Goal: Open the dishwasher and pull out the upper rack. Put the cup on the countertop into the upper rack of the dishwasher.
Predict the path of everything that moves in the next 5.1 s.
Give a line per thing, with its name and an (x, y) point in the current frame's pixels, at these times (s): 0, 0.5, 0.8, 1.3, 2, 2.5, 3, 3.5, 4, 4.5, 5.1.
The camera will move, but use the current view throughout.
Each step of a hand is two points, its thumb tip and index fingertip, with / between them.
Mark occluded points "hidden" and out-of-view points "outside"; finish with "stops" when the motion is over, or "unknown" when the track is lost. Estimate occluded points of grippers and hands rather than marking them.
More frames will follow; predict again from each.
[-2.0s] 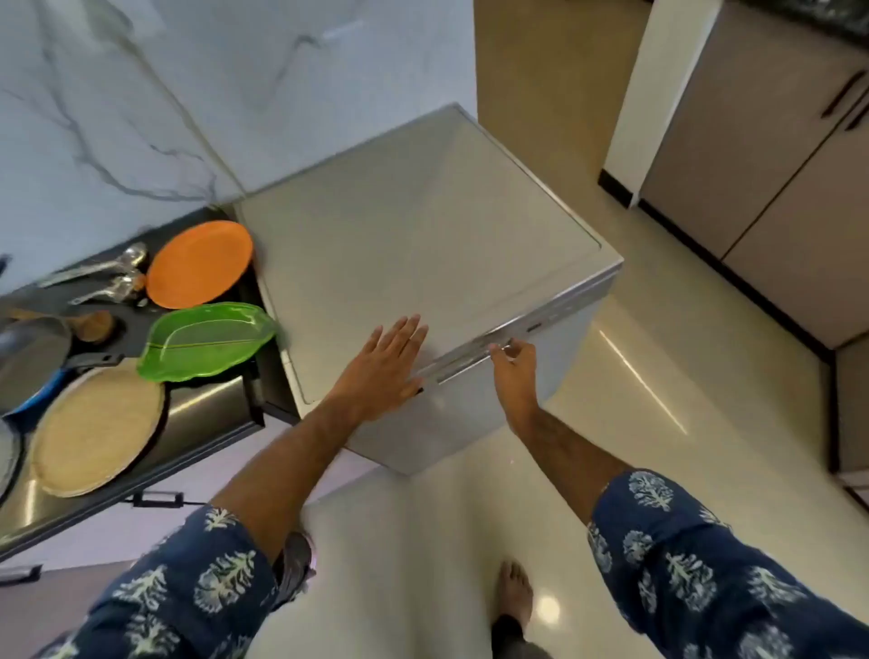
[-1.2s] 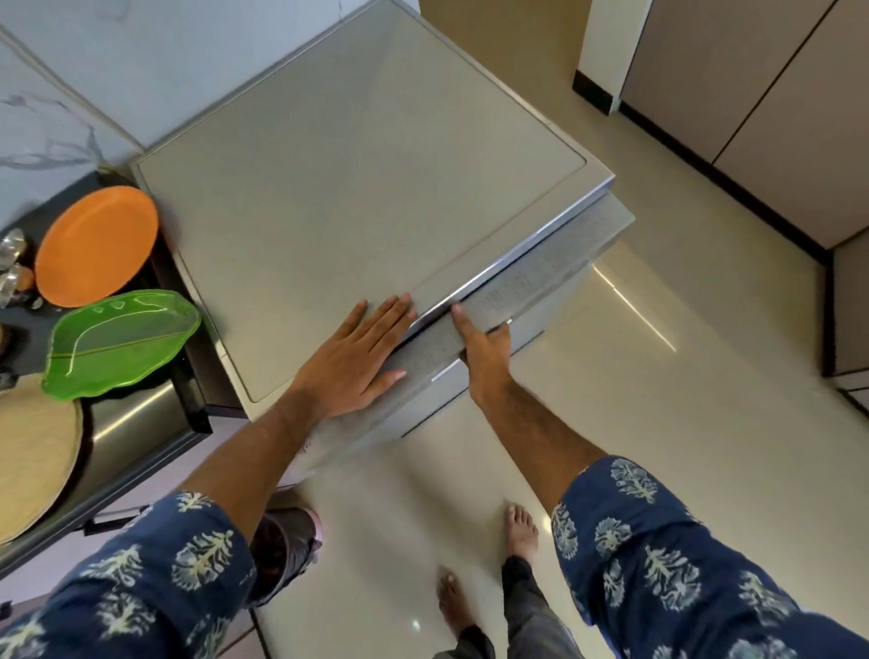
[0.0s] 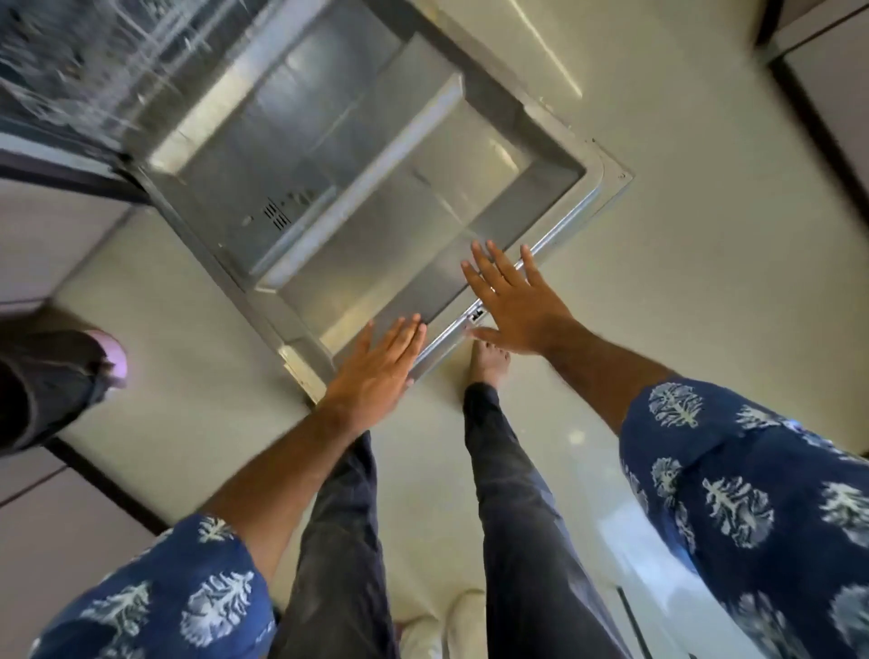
dishwasher door: (373, 183) (372, 201) (357, 168) (343, 226) stops
upper wire dishwasher rack: (68, 54) (68, 54) (68, 54) (68, 54) outside outside outside (247, 25) (278, 69) (199, 29) (199, 29)
left hand: (408, 379)/(416, 324) (444, 362)/(431, 318) (412, 340)/(405, 299) outside unknown
right hand: (468, 326)/(472, 260) (474, 325)/(469, 272) (465, 311)/(459, 262) (158, 42)/outside outside outside (232, 149)/(229, 121) (307, 239)/(314, 214) (339, 270)/(344, 243) outside unknown

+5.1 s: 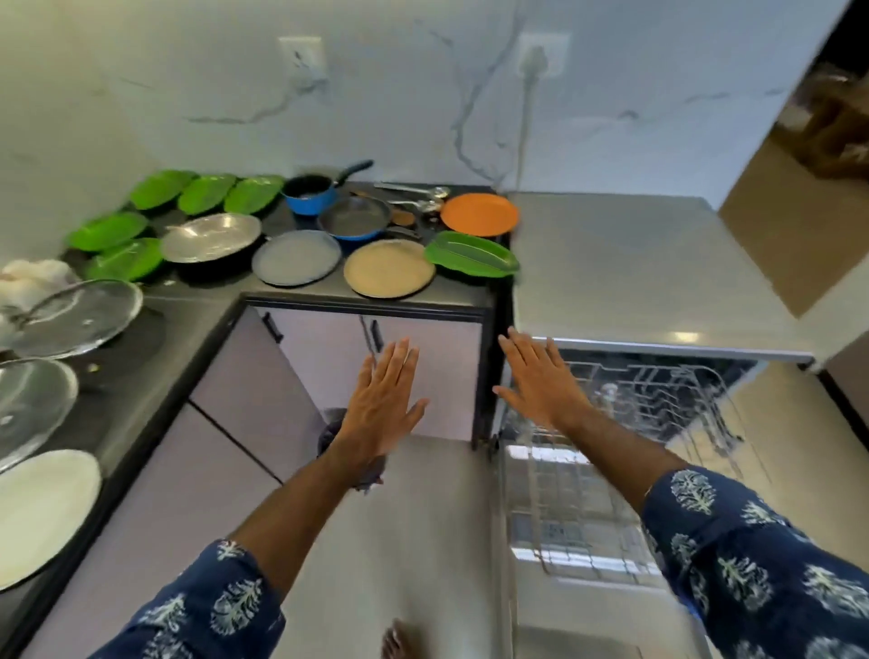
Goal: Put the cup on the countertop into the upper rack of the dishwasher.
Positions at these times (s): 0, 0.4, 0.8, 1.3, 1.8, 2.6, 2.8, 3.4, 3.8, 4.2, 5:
white teacup with branch pattern: hidden outside outside outside outside outside outside (211, 270) (452, 358) (560, 398) (550, 399)
white teacup with branch pattern: hidden outside outside outside outside outside outside (271, 278) (493, 396) (575, 453) (564, 438)
left hand: (425, 399)/(410, 352) (234, 377)/(207, 332) (61, 373)/(23, 339) outside outside outside outside (191, 251)/(226, 270) (457, 346)/(455, 349) (553, 411)/(571, 386) (539, 408)/(559, 394)
right hand: (498, 389)/(506, 339) (314, 331)/(307, 281) (145, 321)/(122, 282) (52, 299)/(35, 280) outside outside outside (262, 257)/(266, 270) (501, 376)/(490, 382) (582, 434)/(583, 450) (553, 435)/(579, 435)

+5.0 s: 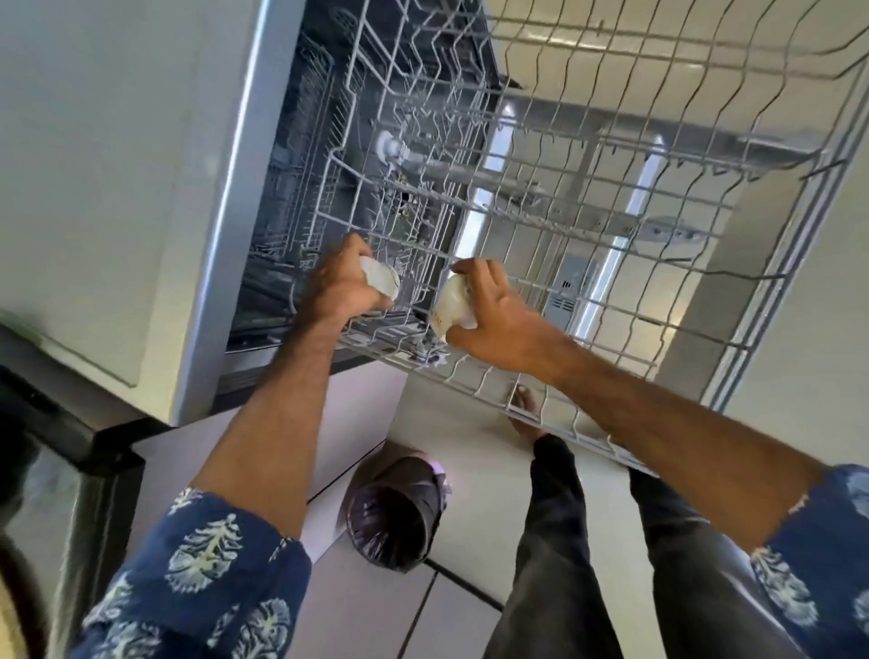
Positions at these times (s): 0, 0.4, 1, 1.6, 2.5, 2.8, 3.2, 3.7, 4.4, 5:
white teacup with branch pattern: (455, 306) (435, 303) (402, 299) stops
left hand: (388, 309)/(370, 258) (396, 312)/(378, 264) (355, 301)/(359, 262) (356, 298)/(354, 260) outside/(269, 614) outside outside outside outside outside
right hand: (445, 333)/(456, 272) (431, 333)/(432, 271) (409, 327)/(388, 269) (405, 309)/(398, 273) (382, 627)/(270, 541) outside outside outside outside outside

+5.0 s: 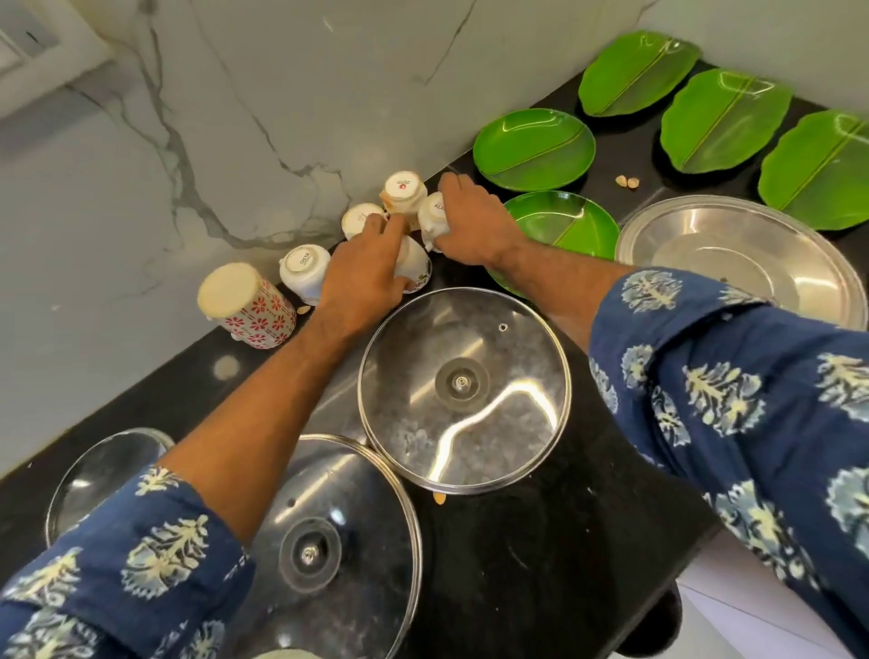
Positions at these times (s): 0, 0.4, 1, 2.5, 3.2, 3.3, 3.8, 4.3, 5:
white cup with colourful floral print: (411, 264) (464, 243) outside outside outside outside outside outside outside
white teacup with yellow spots: (436, 220) (604, 232) hidden outside outside stops
left hand: (409, 284)/(401, 237) (475, 250)/(435, 223) outside outside outside outside outside outside outside
right hand: (435, 235)/(448, 193) (605, 243)/(623, 207) unknown

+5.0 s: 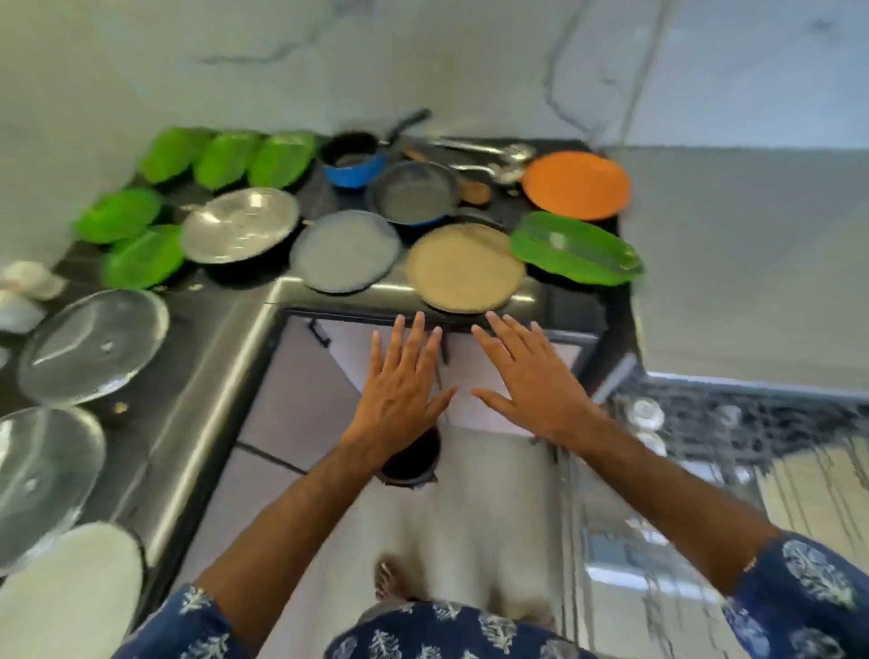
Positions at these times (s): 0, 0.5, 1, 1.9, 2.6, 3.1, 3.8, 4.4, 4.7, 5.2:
white teacup with branch pattern: hidden outside outside outside (247, 348) (657, 525) (690, 574) (668, 569) (677, 574) hidden
mug with red flowers: hidden outside outside outside (102, 364) (534, 449) (711, 518) (697, 519) (710, 530) (764, 619)
left hand: (453, 384)/(432, 334) (121, 374)/(89, 341) outside outside (79, 357)/(114, 354) (537, 445)/(513, 416) (726, 536)/(688, 479) (709, 543)/(679, 482) (713, 558)/(702, 496) (772, 642)/(769, 587)
right hand: (474, 388)/(481, 328) (170, 344)/(150, 291) (6, 332)/outside outside (253, 346)/(249, 331) (673, 533)/(654, 494) (679, 602)/(696, 556) (664, 597)/(683, 551) (673, 595)/(698, 556) (722, 643)/(767, 595)

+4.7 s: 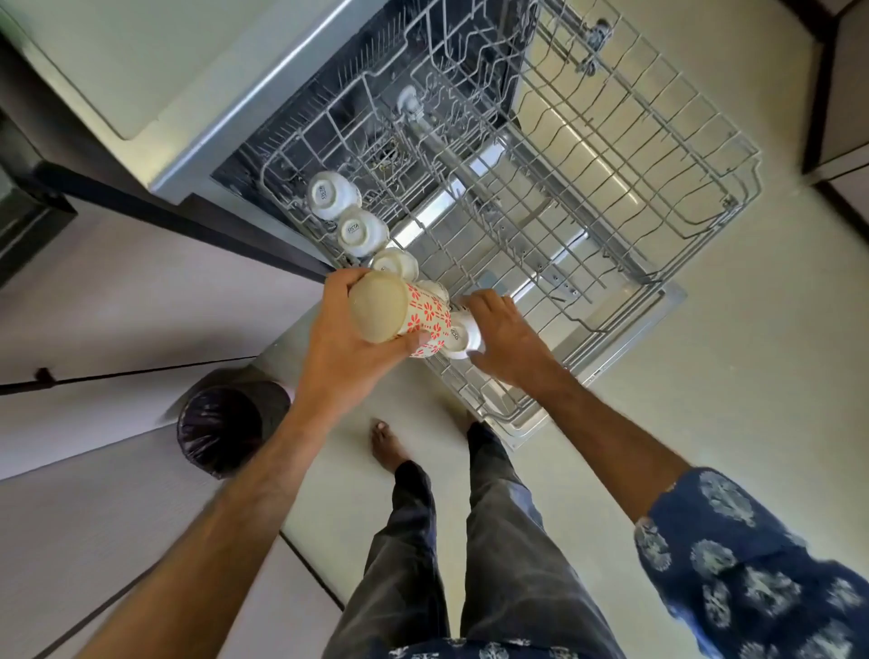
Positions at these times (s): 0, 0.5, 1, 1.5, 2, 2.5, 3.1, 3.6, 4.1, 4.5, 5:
mug with red flowers: (399, 314) (517, 335) (499, 357) (496, 371) (493, 371) (481, 386) hidden hidden hidden hidden hidden
left hand: (428, 336)/(374, 274) (528, 360)/(505, 294) (469, 344)/(483, 314) (477, 367)/(478, 327) (460, 353)/(473, 307) (411, 373)/(380, 310) outside outside outside outside outside
right hand: (468, 358)/(462, 300) (508, 383)/(515, 296) (504, 390)/(494, 324) (504, 391)/(490, 335) (491, 383)/(489, 336) (452, 373)/(443, 316) outside outside outside outside outside

